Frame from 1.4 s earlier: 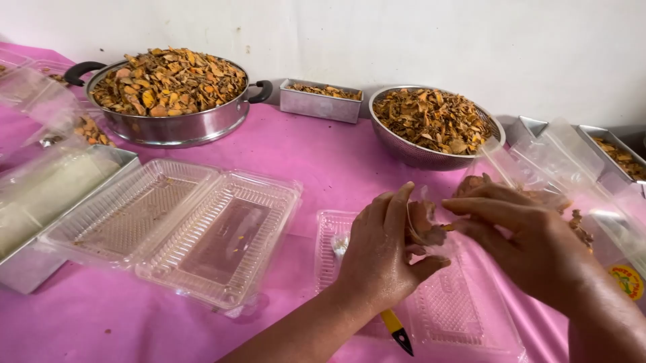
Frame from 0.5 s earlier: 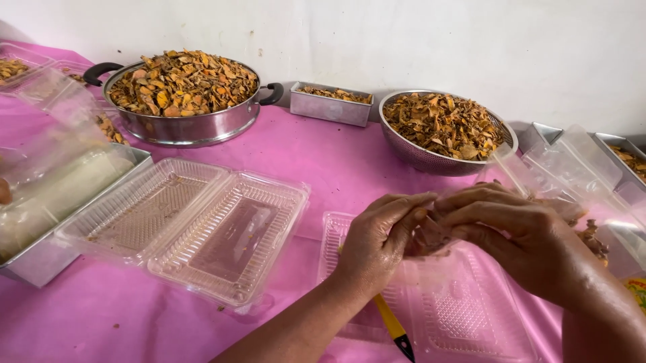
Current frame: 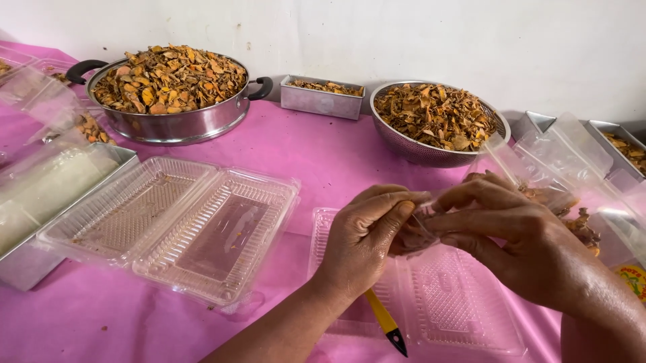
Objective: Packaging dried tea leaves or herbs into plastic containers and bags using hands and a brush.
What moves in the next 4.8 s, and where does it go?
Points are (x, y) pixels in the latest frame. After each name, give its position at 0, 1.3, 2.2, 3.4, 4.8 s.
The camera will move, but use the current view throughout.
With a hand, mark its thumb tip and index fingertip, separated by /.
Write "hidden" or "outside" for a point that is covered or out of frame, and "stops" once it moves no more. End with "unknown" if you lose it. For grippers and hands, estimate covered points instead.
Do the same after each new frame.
small zip bag of dried herbs: (416, 230) (416, 240) (418, 241) (414, 248) (570, 239)
left hand: (409, 208)/(425, 192) (425, 220)/(432, 200) (416, 213)/(420, 206) (412, 216)/(413, 209) (393, 361)/(424, 344)
right hand: (446, 236)/(422, 222) (439, 254)/(422, 237) (442, 226)/(443, 224) (444, 223)/(447, 227) (604, 228)/(608, 222)

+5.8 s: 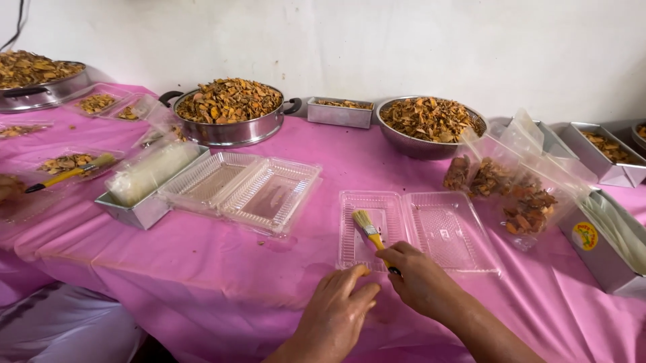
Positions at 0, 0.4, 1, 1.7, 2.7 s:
yellow-handled brush: (376, 239) (495, 208) (525, 253) (510, 257) (506, 260)
empty clear clamshell container: (412, 232) (412, 232) (397, 223) (269, 176) (246, 181)
left hand: (370, 300)/(376, 288) (413, 288)/(439, 259) (408, 233)/(407, 227) (241, 174)/(252, 172) (221, 175)/(223, 206)
right hand: (391, 272)/(374, 255) (551, 242)/(550, 225) (579, 295)/(574, 282) (569, 291)/(563, 280) (567, 288)/(560, 280)

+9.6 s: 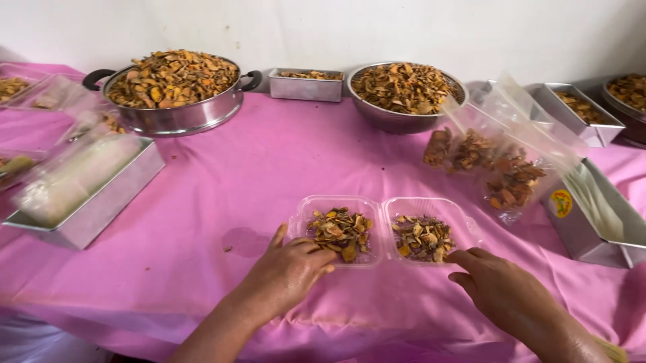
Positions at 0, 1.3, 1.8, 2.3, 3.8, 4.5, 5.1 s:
yellow-handled brush: (610, 350) (451, 172) (451, 173) (431, 190) (460, 199) (438, 192) (476, 171)
clear clamshell container with dried herbs: (384, 233) (387, 226) (387, 226) (387, 226) (384, 222) (382, 219) (382, 205)
left hand: (330, 270)/(334, 259) (338, 259)/(356, 206) (335, 228)/(368, 217) (364, 224)/(380, 204) (374, 233)/(380, 214) (365, 225)/(381, 216) (414, 243)/(407, 238)
right hand: (452, 278)/(447, 260) (470, 153)/(479, 123) (468, 155)/(478, 124) (429, 179)/(413, 169) (461, 192)/(450, 196) (445, 196)/(429, 193) (485, 157)/(474, 164)

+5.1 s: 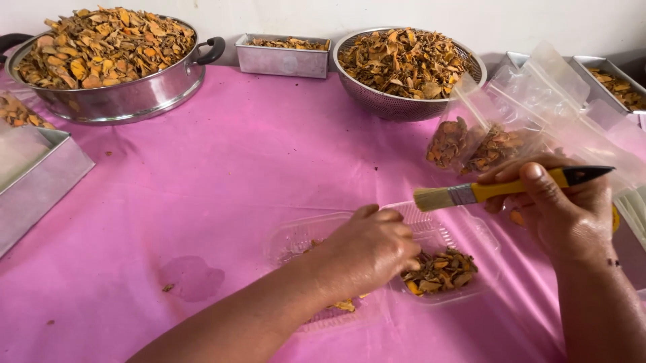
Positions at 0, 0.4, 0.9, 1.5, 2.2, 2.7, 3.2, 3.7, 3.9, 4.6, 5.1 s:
yellow-handled brush: (505, 188) (500, 189) (448, 220) (456, 209) (501, 193) (513, 192) (521, 193) (509, 188) (520, 185) (520, 191) (474, 211)
dried herb slice: hidden hidden hidden hidden hidden (403, 238) (404, 218) (410, 208) (410, 215) (425, 228) (425, 228)
left hand: (413, 275)/(404, 267) (405, 283)/(391, 289) (392, 280)/(398, 297) (400, 261)/(410, 267) (383, 255)/(384, 275) (399, 241)/(397, 242) (397, 219)/(406, 223) (407, 217)/(407, 210) (405, 219)/(407, 212) (374, 254)/(381, 263) (378, 250)/(387, 262)
right hand: (521, 169)/(501, 176) (516, 170)/(495, 177) (440, 205)/(430, 219) (445, 194)/(441, 207) (515, 170)/(493, 183) (536, 162)/(515, 178) (545, 168)/(537, 176) (534, 159)/(516, 179) (537, 157)/(530, 170) (524, 168)/(513, 183) (466, 200)/(460, 200)

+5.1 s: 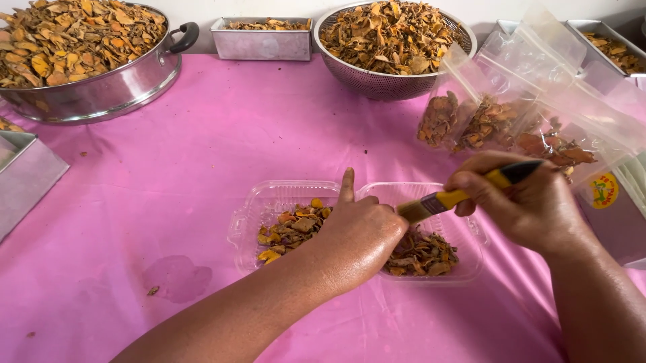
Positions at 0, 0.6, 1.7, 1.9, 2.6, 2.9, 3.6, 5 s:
yellow-handled brush: (467, 191) (508, 168) (514, 149) (515, 150) (493, 165) (480, 171) (506, 161) (509, 155)
left hand: (371, 237)/(380, 249) (392, 171)/(397, 149) (376, 237)/(401, 255) (400, 236)/(405, 238) (355, 258)/(370, 268) (366, 267)/(376, 277) (374, 230)/(415, 235) (395, 180)/(393, 153)
right hand: (458, 179)/(452, 180) (530, 144)/(515, 156) (525, 119)/(508, 137) (525, 116)/(510, 134) (493, 141)/(486, 152) (478, 148)/(469, 161) (510, 134)/(505, 154) (519, 125)/(509, 139)

